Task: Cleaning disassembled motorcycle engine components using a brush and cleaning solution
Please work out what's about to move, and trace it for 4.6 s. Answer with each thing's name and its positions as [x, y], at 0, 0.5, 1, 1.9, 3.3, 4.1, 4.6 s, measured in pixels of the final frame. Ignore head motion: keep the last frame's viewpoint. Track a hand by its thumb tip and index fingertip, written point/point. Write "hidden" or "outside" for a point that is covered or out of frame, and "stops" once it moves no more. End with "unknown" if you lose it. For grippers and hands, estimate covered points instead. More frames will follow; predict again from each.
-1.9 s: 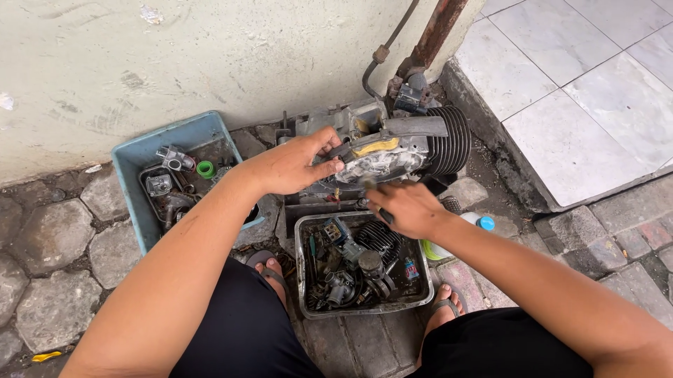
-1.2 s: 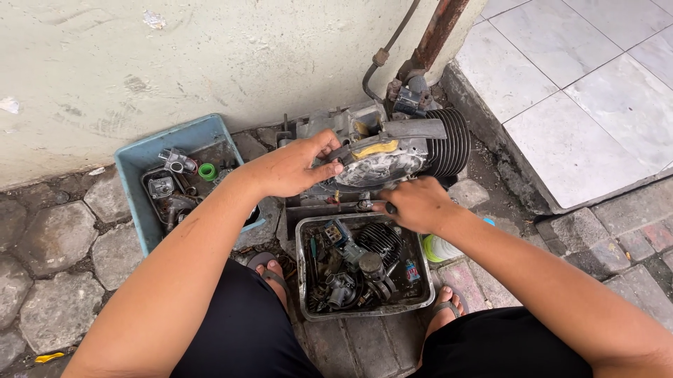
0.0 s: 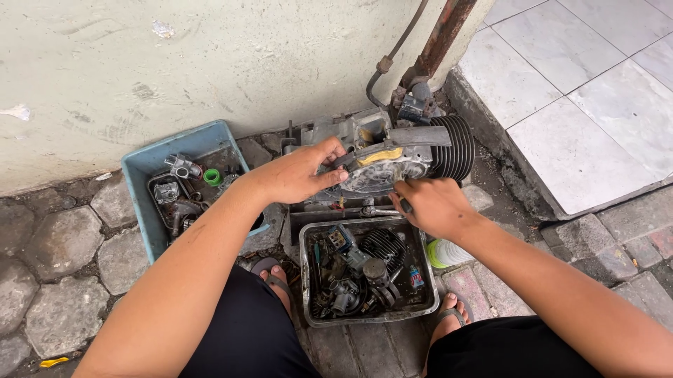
wooden-handled brush with black tip: [402, 198] [400, 206] [387, 205] [401, 207] [401, 208] [400, 203] [397, 208]
right hand: [402, 201]/[406, 204] [395, 214]/[395, 209] [380, 203]/[375, 197] [394, 206]/[394, 201] [394, 207]/[404, 205] [404, 220]/[404, 213] [394, 210]/[399, 207]

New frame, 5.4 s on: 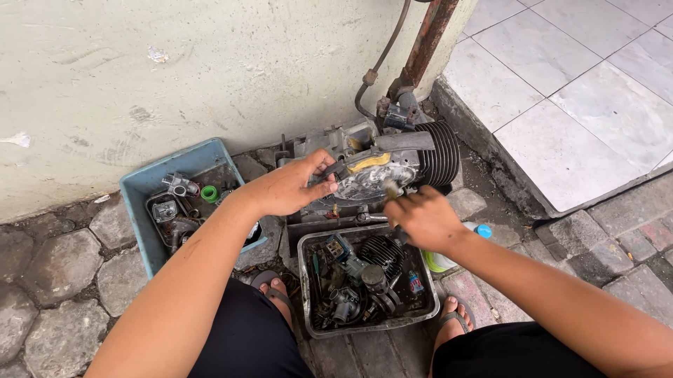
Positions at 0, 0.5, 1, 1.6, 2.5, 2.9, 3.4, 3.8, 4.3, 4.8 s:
wooden-handled brush with black tip: [395, 205] [421, 201] [403, 203] [405, 206] [399, 201] [408, 202] [399, 205] [401, 205] [403, 208] [407, 207]
right hand: [393, 220]/[397, 216] [408, 194]/[414, 194] [392, 206]/[399, 202] [399, 211]/[408, 211] [400, 204]/[398, 196] [403, 205]/[407, 207] [393, 209]/[397, 207] [395, 207]/[402, 209] [400, 212]/[405, 211] [397, 202]/[405, 206]

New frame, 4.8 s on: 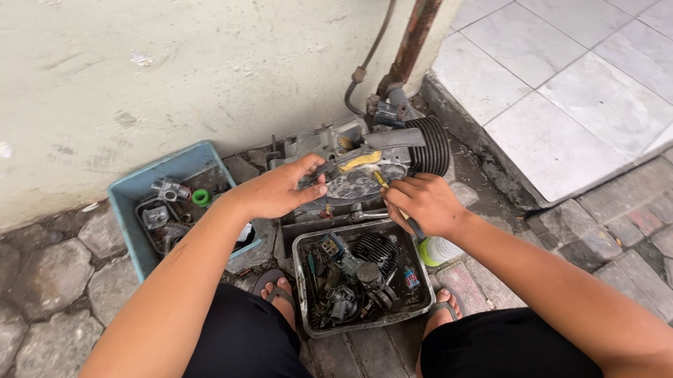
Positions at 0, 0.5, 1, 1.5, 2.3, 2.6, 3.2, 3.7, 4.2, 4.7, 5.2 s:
wooden-handled brush with black tip: [397, 204] [385, 202] [376, 209] [372, 202] [380, 202] [389, 198] [390, 208] [389, 210] [374, 205] [404, 214] [443, 194]
left hand: [318, 198]/[320, 182] [319, 191]/[322, 177] [320, 189]/[318, 172] [320, 188]/[319, 176] [319, 190]/[318, 179] [317, 193]/[318, 181] [318, 193]/[321, 179] [321, 188]/[323, 174] [317, 195]/[320, 180] [321, 196]/[324, 174] [408, 215]/[414, 170]
right hand: [388, 200]/[396, 203] [381, 202]/[383, 206] [376, 208]/[378, 206] [367, 205]/[372, 201] [375, 203]/[380, 200] [384, 201]/[390, 197] [387, 214]/[389, 213] [388, 208]/[394, 206] [373, 205]/[375, 207] [398, 223]/[408, 219] [422, 194]/[427, 198]

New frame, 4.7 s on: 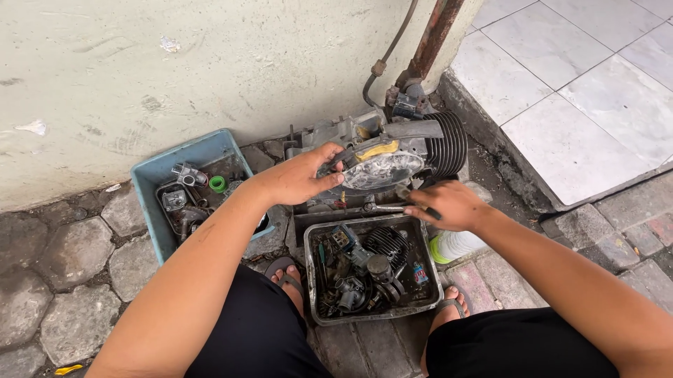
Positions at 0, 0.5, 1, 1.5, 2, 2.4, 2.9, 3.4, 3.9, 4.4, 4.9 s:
wooden-handled brush with black tip: [417, 204] [459, 182] [397, 228] [359, 229] [364, 222] [317, 187] [268, 160] [293, 173] [315, 163] [263, 158] [265, 137]
plastic bottle of green solution with blue cap: [460, 244] [460, 244] [462, 233] [456, 239] [420, 231] [378, 194] [332, 167] [368, 194] [387, 209] [397, 182] [396, 176]
left hand: [339, 179]/[342, 159] [423, 201]/[431, 157] [391, 232]/[382, 229] [354, 238]/[353, 219] [366, 261]/[360, 223] [356, 257]/[327, 199] [331, 233]/[286, 181] [290, 204]/[299, 209] [331, 212]/[323, 192] [281, 184]/[288, 180] [313, 164]/[292, 170]
right hand: [411, 213]/[421, 209] [438, 181]/[443, 185] [474, 227]/[483, 205] [461, 233]/[469, 216] [434, 235]/[447, 220] [372, 133]/[403, 106] [309, 158]/[341, 52] unknown

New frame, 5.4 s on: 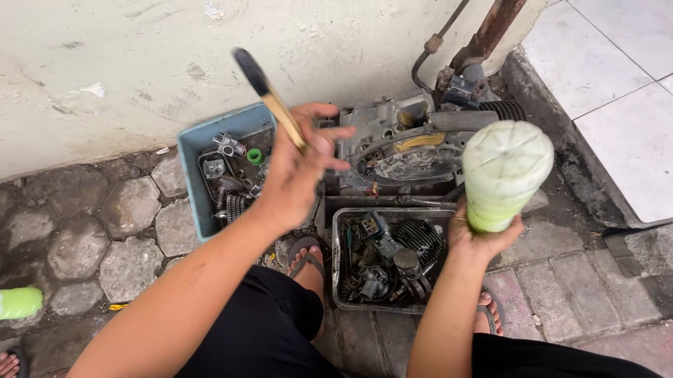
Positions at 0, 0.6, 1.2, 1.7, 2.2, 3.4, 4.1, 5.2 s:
wooden-handled brush with black tip: [282, 113] [286, 96] [263, 89] [255, 95] [257, 98] [260, 95] [278, 99] [266, 102]
plastic bottle of green solution with blue cap: [503, 176] [433, 206] [413, 193] [502, 181] [384, 206] [485, 181] [386, 214] [425, 209]
left hand: [326, 140]/[322, 130] [317, 118]/[309, 109] [298, 110]/[283, 107] [290, 124]/[271, 112] [293, 130]/[275, 116] [294, 128]/[277, 115] [307, 131]/[290, 115] [299, 134]/[282, 118]
right hand: [521, 208]/[504, 186] [483, 195]/[554, 179] [410, 199]/[476, 178] [571, 201]/[562, 167] [390, 207]/[449, 179] [568, 200]/[581, 186] [393, 214]/[438, 177] [480, 198]/[536, 167]

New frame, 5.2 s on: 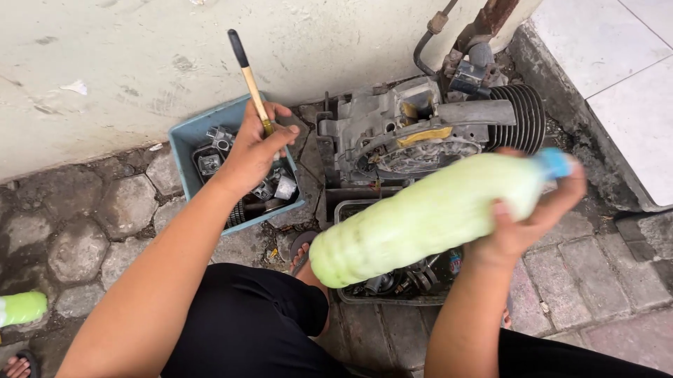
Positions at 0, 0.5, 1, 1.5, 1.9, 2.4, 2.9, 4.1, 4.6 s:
wooden-handled brush with black tip: [257, 101] [368, 150] [325, 143] [358, 239] [366, 212] [358, 204] [354, 208] stops
plastic bottle of green solution with blue cap: [433, 215] [423, 194] [405, 160] [493, 280] [501, 295] [491, 278] [490, 285] [500, 282] [486, 269]
left hand: [294, 134]/[275, 117] [386, 243]/[390, 180] [400, 214]/[355, 176] [353, 276]/[334, 248] [360, 242]/[330, 231] [354, 234]/[327, 229] [348, 238]/[325, 233] stops
right hand: [494, 203]/[558, 170] [435, 183]/[520, 117] [384, 188]/[403, 117] [478, 296]/[469, 255] [485, 316]/[479, 279] [469, 296]/[469, 264] [469, 301]/[469, 273] [475, 298]/[471, 273] [463, 283]/[465, 257]

